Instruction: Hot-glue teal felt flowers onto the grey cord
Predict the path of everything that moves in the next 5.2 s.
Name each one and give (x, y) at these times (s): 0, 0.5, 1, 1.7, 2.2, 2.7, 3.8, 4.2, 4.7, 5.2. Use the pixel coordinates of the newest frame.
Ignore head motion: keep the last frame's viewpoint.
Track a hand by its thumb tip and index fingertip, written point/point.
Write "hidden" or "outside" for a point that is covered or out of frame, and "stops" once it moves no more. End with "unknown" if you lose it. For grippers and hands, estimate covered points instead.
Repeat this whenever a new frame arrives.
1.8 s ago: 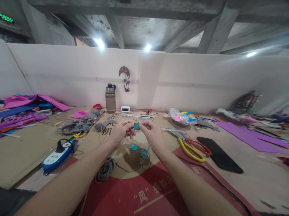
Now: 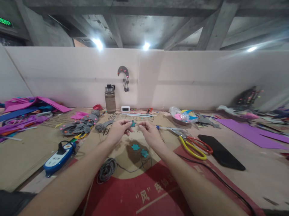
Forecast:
teal felt flower: (133, 124) (131, 123) (128, 120) (122, 118) (122, 118) (123, 118) (123, 119) (124, 119) (124, 119) (122, 118)
blue hot glue gun: (158, 128) (158, 128) (147, 128) (147, 115) (141, 117) (141, 118) (140, 119) (140, 119) stops
grey cord: (149, 158) (142, 159) stops
left hand: (134, 122)/(133, 124) (131, 121)/(131, 121) (128, 118)/(127, 118) (122, 116)/(122, 117) (123, 116)/(121, 118) (123, 116)/(122, 118) (124, 116)/(123, 118) (124, 117)/(123, 119) (124, 117)/(123, 118) (122, 116)/(121, 117)
right hand: (140, 125)/(139, 126) (136, 133)/(134, 137) (151, 127)/(152, 129) (146, 125)/(146, 119) (142, 126)/(141, 118) stops

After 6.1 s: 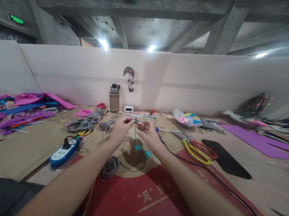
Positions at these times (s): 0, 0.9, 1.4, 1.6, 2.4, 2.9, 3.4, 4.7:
teal felt flower: (136, 121) (140, 124) (141, 124) (140, 124) (141, 126) (142, 126) stops
grey cord: (144, 160) (153, 160) stops
left hand: (135, 120)/(136, 120) (139, 122)/(139, 124) (140, 122)/(139, 123) (140, 122)/(138, 124) (141, 123)/(140, 125) (142, 123)/(142, 124) (142, 125)/(143, 125) (142, 126)/(142, 126)
right hand: (138, 130)/(143, 124) (144, 126)/(144, 125) stops

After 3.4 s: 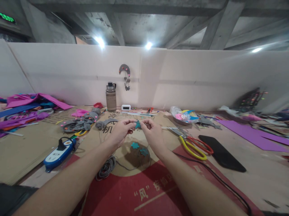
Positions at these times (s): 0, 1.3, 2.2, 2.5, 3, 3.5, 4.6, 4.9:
teal felt flower: (138, 125) (138, 126) (137, 125) (137, 125) (139, 125) (140, 126) (138, 131) (138, 129)
grey cord: (149, 158) (149, 159) (142, 160) stops

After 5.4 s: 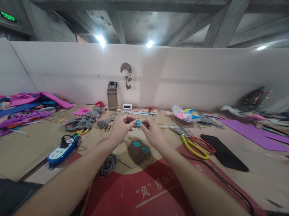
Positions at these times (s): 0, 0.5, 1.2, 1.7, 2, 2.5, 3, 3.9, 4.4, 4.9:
teal felt flower: (138, 124) (139, 125) (136, 119) (131, 117) (128, 116) (124, 113) (124, 114) (125, 113) (123, 113) (127, 115)
blue hot glue gun: hidden hidden (145, 126) (150, 127) (153, 115) (145, 114) (142, 116) (142, 117) (144, 116) (149, 125)
left hand: (138, 121)/(137, 120) (139, 123)/(138, 126) (135, 119)/(133, 120) (130, 118)/(127, 119) (128, 117)/(125, 119) (124, 114)/(121, 116) (124, 114)/(122, 116) (125, 114)/(122, 116) (122, 114)/(120, 115) (128, 115)/(124, 117)
right hand: (141, 124)/(141, 124) (142, 124)/(141, 127) (149, 118)/(149, 117) (150, 131)/(152, 131) (150, 124)/(151, 122) (143, 122)/(143, 120) (141, 125)/(140, 118) (141, 126)/(140, 118) (142, 124)/(142, 119) (149, 127)/(153, 129)

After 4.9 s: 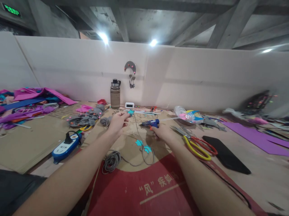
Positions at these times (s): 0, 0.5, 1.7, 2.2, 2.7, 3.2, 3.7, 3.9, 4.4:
teal felt flower: (131, 113) (139, 117) stops
left hand: (132, 113)/(128, 115) (139, 118)/(136, 120) (140, 118)/(137, 119) (140, 119)/(137, 118) (141, 119)/(139, 115) (139, 118)/(136, 118) (142, 120)/(139, 115) (143, 120)/(140, 116) (144, 120)/(140, 120)
right hand: (152, 127)/(156, 128) (142, 124)/(146, 120) (145, 121)/(143, 124) (145, 121)/(143, 126) (145, 120)/(143, 125) (146, 120)/(144, 123) (148, 119)/(146, 121) (147, 119)/(145, 121) (145, 121)/(142, 124)

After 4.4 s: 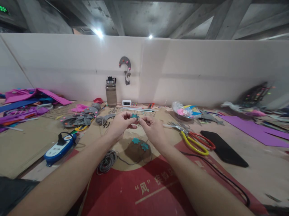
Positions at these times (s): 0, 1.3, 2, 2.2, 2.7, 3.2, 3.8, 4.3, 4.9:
grey cord: (141, 156) (148, 156) stops
left hand: (139, 118)/(134, 118) (139, 119)/(140, 119) (139, 120)/(141, 119) (139, 120)/(141, 119) (138, 120)/(140, 121) (139, 119)/(139, 119) (140, 120)/(140, 120) (138, 121)/(137, 119) (141, 122)/(139, 120)

